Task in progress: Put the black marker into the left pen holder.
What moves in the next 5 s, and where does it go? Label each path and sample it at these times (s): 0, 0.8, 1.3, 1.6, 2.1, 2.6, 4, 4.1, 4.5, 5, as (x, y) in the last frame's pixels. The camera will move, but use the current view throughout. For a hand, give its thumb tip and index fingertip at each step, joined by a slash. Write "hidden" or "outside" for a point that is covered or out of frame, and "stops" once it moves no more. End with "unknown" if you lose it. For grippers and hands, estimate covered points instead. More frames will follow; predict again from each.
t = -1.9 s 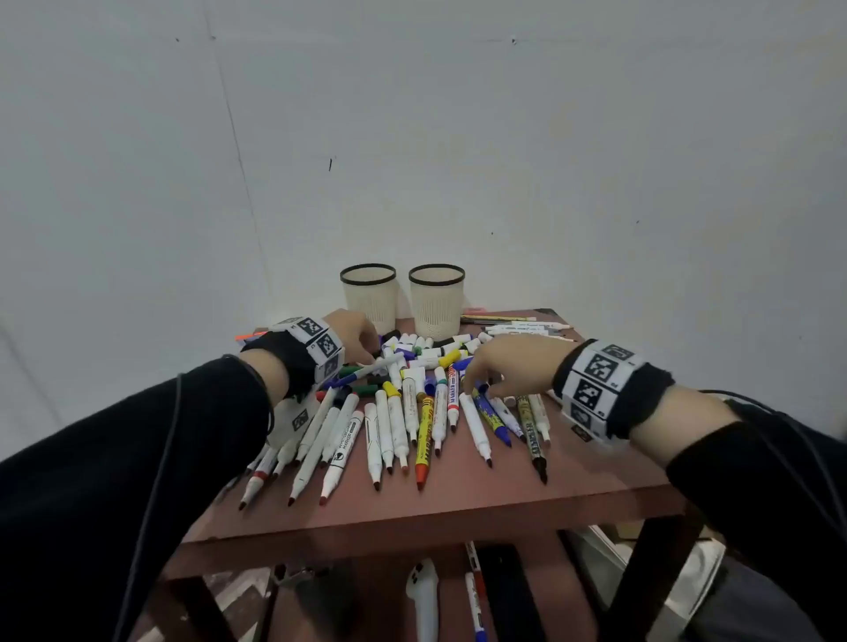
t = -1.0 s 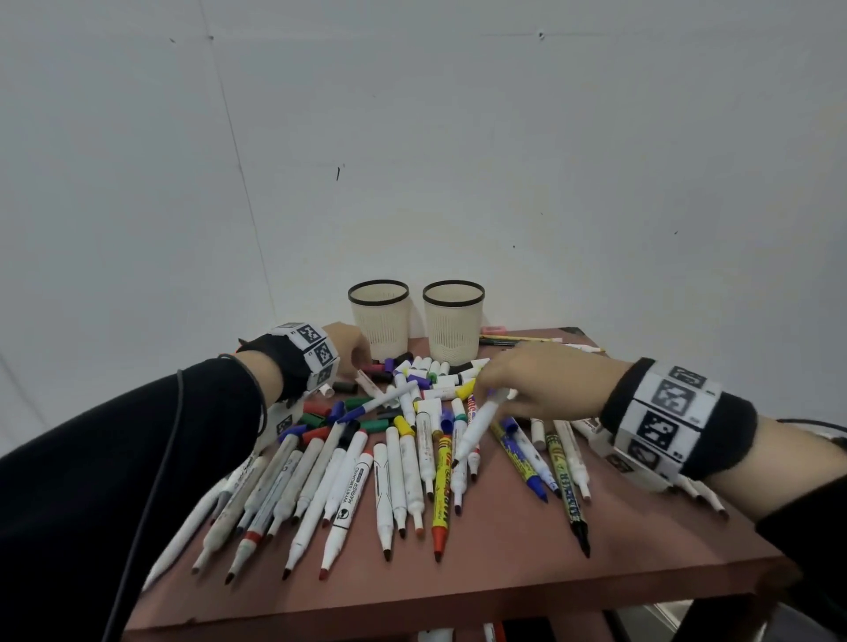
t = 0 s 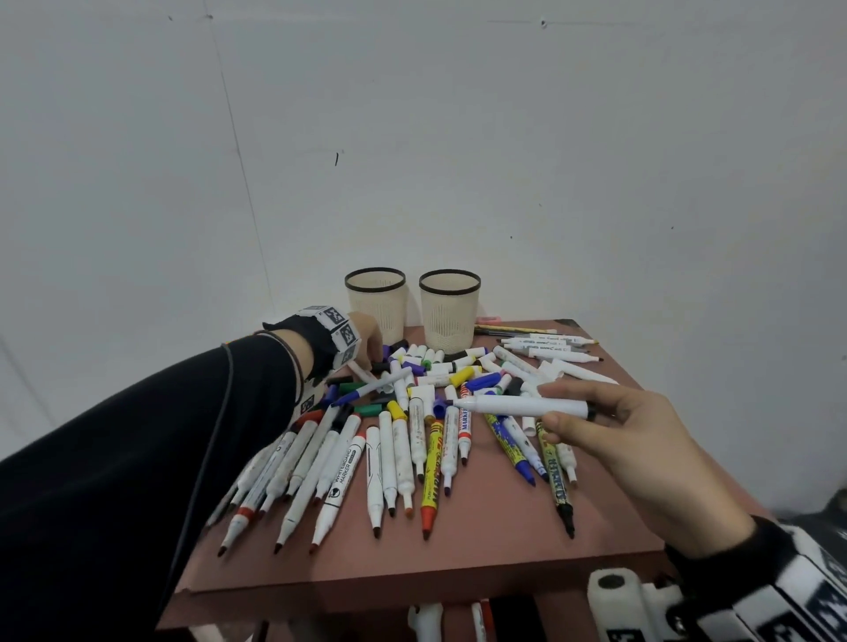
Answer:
white marker with black end: (523, 406) (545, 444) (596, 454) (587, 458) (589, 473) (587, 491) (529, 491) (528, 498) (525, 507) (516, 519)
black marker cap: hidden hidden hidden hidden (544, 435) (548, 447) (423, 473) (421, 486) (378, 481) (387, 493)
left hand: (370, 369)/(374, 356) (359, 401)/(360, 388) (521, 402)/(516, 381) (523, 415)/(510, 390) (493, 388)/(503, 383) (537, 444)/(530, 423) (410, 453)/(414, 421) (413, 464)/(416, 426) (399, 475)/(391, 429) (404, 481)/(405, 424)
right hand: (544, 419)/(540, 391) (560, 463)/(559, 422) (620, 454)/(601, 430) (596, 453)/(595, 438) (594, 461)/(593, 440) (594, 469)/(592, 450) (570, 436)/(574, 414) (561, 435)/(567, 416) (569, 433)/(575, 414) (563, 426)/(564, 408)

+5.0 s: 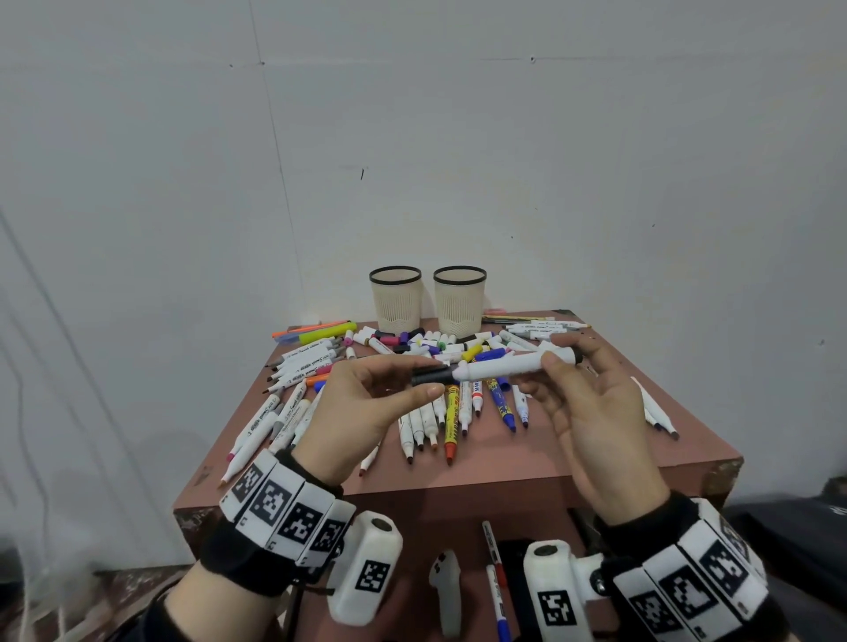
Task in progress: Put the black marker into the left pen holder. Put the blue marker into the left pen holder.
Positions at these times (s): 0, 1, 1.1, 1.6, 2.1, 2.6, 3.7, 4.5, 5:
white marker with black end: (513, 364) (494, 338) (487, 326) (429, 242) (378, 212) (392, 222) (381, 277) stops
black marker cap: (431, 376) (429, 361) (426, 352) (391, 287) (374, 256) (396, 259) hidden hidden hidden
white marker with blue end: (520, 402) (520, 402) (520, 402) (520, 402) (519, 394) (515, 391) (542, 302) (547, 334) (541, 327)
blue marker cap: hidden hidden hidden hidden (500, 379) (500, 379) (500, 379) (513, 358) (467, 323)
left hand: (437, 390)/(435, 358) (450, 368)/(455, 349) (465, 354)/(469, 331) (417, 272)/(416, 245) (379, 232)/(370, 176) (396, 232)/(391, 201) (497, 350)/(506, 348) (508, 362)/(508, 352) (470, 335)/(470, 315)
right hand: (549, 352)/(550, 338) (494, 342)/(510, 326) (484, 331)/(500, 313) (502, 296)/(496, 267) (524, 359)/(506, 371) (520, 364)/(504, 373) (558, 280)/(552, 269) (575, 313)/(565, 303) (568, 319)/(569, 296)

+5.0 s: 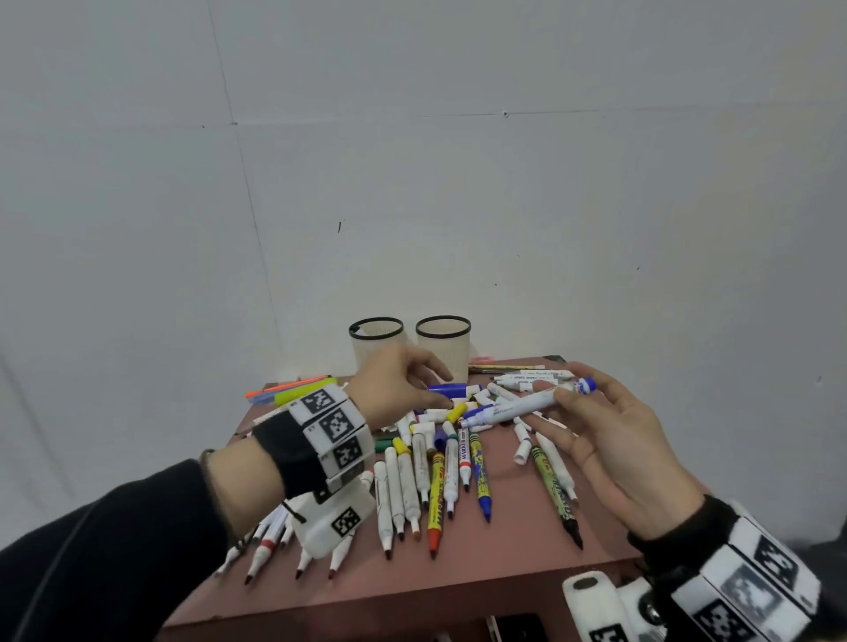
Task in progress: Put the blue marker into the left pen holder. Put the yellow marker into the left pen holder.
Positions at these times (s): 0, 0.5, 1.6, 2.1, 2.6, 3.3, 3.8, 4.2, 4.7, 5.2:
white marker with blue end: (527, 404) (536, 418) (496, 444) (475, 416) (469, 378) (355, 285) (369, 300) (366, 327) stops
blue marker cap: (447, 390) (419, 429) (398, 460) (385, 449) (370, 380) (360, 330) (375, 330) hidden hidden hidden
yellow marker with blue tip: (480, 475) (480, 475) (480, 475) (480, 475) (480, 475) (480, 475) (493, 481) (484, 459) (449, 378) (431, 388)
left hand: (452, 404)/(451, 381) (430, 447)/(433, 417) (421, 466)/(436, 438) (435, 443)/(439, 408) (468, 391)/(475, 360) (356, 283)/(361, 245) (362, 288)/(369, 269) (368, 319)/(367, 307) (337, 391)/(348, 383) (343, 434)/(347, 426)
right hand: (556, 390)/(555, 364) (563, 406)/(576, 382) (516, 452)/(531, 427) (518, 403)/(518, 381) (488, 378)/(489, 345) (489, 429)/(469, 439) (488, 438)/(474, 451) (488, 414)/(470, 421) (474, 370)/(460, 361) (464, 398)/(459, 391)

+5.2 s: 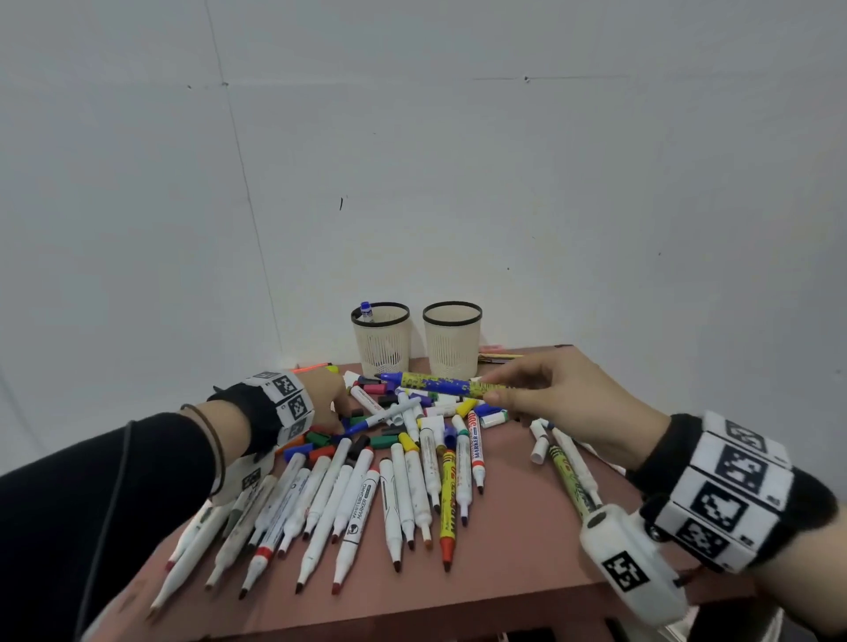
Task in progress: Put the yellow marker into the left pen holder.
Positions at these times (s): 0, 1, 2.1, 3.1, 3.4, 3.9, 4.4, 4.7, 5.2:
yellow marker with blue tip: (447, 385) (481, 416) (524, 430) (558, 432) (562, 432) (561, 438) (553, 433) (555, 437) (558, 447)
left hand: (345, 428)/(349, 419) (292, 434)/(297, 425) (324, 418)/(330, 408) (482, 412)/(494, 398) (453, 398)/(471, 390) (411, 394)/(430, 390) (419, 407)/(432, 398) (450, 437)/(448, 424) (461, 440)/(457, 424)
right hand: (483, 396)/(477, 387) (532, 401)/(516, 397) (543, 390)/(538, 389) (585, 397)/(573, 396) (588, 399)/(573, 397) (585, 405)/(573, 403) (575, 400)/(571, 400) (576, 404)/(572, 405) (580, 408)/(574, 408)

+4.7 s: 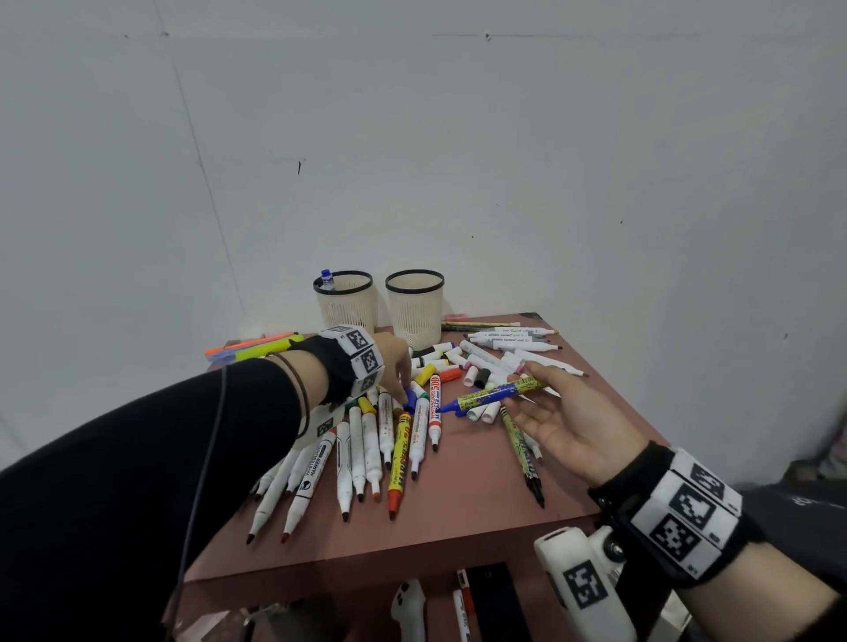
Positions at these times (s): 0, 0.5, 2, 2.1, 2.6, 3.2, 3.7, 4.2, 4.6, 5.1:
yellow marker with blue tip: (492, 394) (495, 404) (465, 420) (462, 425) (435, 496) (455, 529) (389, 424) (341, 363) (287, 304) (283, 233)
blue marker cap: (410, 398) (415, 400) (355, 401) (358, 409) (382, 426) (373, 419) (351, 382) (331, 337) (320, 314) (310, 294)
left hand: (407, 400)/(407, 388) (418, 403)/(415, 388) (347, 419)/(357, 385) (352, 424)/(363, 391) (392, 451)/(393, 405) (389, 413)/(404, 411) (351, 374)/(367, 368) (399, 353)/(406, 306) (343, 313)/(348, 282) (309, 238)/(305, 183)
right hand: (520, 365)/(516, 367) (522, 369)/(519, 369) (527, 377)/(559, 346) (529, 382)/(557, 352) (510, 423)/(548, 367) (491, 429)/(568, 437) (467, 345)/(500, 319) (426, 302)/(434, 274) (424, 320)/(413, 289) (449, 365)/(425, 370)

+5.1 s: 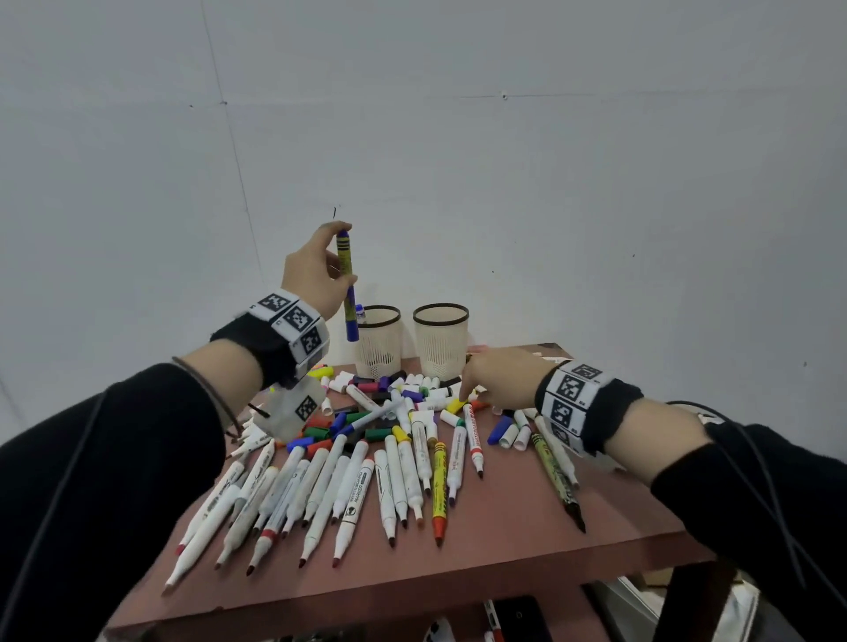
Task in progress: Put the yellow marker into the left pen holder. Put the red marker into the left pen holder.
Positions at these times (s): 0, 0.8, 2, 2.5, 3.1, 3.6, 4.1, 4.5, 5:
yellow marker with blue tip: (347, 274) (369, 283) (380, 312) stops
blue marker cap: (352, 327) (377, 316) hidden hidden hidden hidden hidden hidden hidden
red and white whiteboard marker: (474, 439) (470, 416) (434, 342) (437, 364) (436, 372) (439, 390) (433, 406) (448, 398) (467, 384)
left hand: (352, 276)/(350, 228) (373, 285)/(367, 261) (361, 383)/(362, 375) (360, 423)/(362, 422) (357, 424)/(357, 417) (345, 416)/(353, 409) (298, 436)/(311, 423) (340, 405)/(352, 401) (380, 396)/(385, 390)
right hand: (481, 393)/(458, 398) (482, 406)/(469, 419) (479, 368)/(468, 350) (479, 382)/(471, 365) (473, 383)/(466, 366) (482, 393)/(475, 373) (470, 404)/(465, 383) (479, 402)/(476, 384) (492, 404)/(488, 386)

